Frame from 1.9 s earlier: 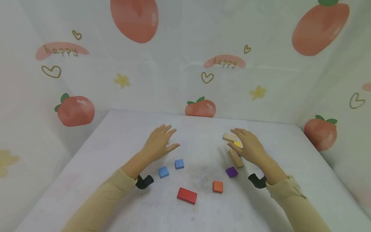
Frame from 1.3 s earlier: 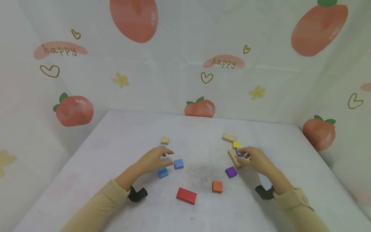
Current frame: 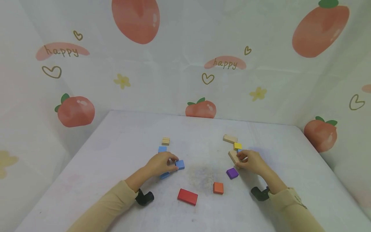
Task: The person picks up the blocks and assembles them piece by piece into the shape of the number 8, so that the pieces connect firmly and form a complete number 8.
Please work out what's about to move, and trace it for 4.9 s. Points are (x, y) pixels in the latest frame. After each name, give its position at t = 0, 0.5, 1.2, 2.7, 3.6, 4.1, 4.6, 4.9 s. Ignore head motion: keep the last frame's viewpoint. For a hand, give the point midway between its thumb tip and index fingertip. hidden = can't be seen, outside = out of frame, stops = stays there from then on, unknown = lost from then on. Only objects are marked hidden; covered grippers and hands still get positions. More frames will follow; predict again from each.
long natural wooden block: (235, 159) (234, 158) (229, 156) (209, 153) (204, 155) (202, 156) stops
right hand: (236, 162) (235, 162) (231, 158) (211, 154) (205, 155) stops

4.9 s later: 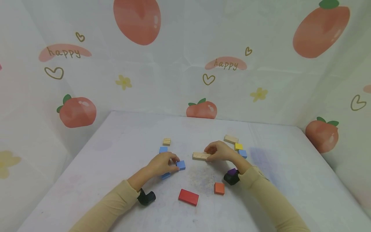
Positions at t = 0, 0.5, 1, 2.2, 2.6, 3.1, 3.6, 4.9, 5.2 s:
blue square block: (181, 166) (181, 166) (181, 165) (181, 157) (184, 152) (186, 150) (188, 149) stops
left hand: (177, 168) (177, 168) (177, 168) (177, 158) (180, 154) (182, 150) (185, 149) stops

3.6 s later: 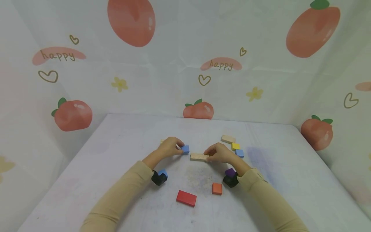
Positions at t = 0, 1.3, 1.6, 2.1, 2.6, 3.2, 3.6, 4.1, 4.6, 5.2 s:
left hand: (182, 150) (184, 151) (184, 151) (184, 151) (184, 151) (184, 149) (182, 149) (176, 154) (167, 162) (162, 174)

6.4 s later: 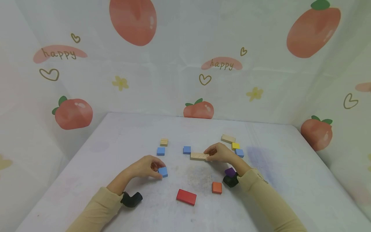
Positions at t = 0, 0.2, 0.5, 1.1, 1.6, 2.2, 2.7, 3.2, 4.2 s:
blue square block: (163, 172) (164, 171) (165, 169) (172, 162) (179, 161) (183, 161) (185, 161) stops
left hand: (161, 174) (162, 173) (163, 170) (170, 164) (177, 163) (182, 163) (184, 163) stops

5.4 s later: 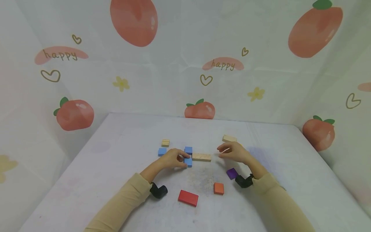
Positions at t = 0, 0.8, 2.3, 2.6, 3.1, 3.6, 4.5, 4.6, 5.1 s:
blue square block: (241, 153) (241, 153) (241, 153) (241, 154) (240, 153) (235, 151) (222, 151) stops
right hand: (217, 154) (243, 152) (243, 156) (243, 156) (242, 155) (237, 153) (223, 153) stops

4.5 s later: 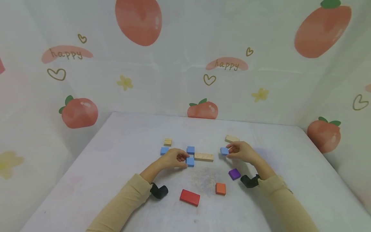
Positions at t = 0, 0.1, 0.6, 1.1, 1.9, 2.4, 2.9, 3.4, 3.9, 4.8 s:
blue square block: (224, 151) (224, 152) (222, 153) (219, 153) stops
right hand: (226, 154) (225, 154) (223, 154) (220, 155) (218, 154) (217, 154) (217, 154) (217, 154) (223, 153) (234, 164)

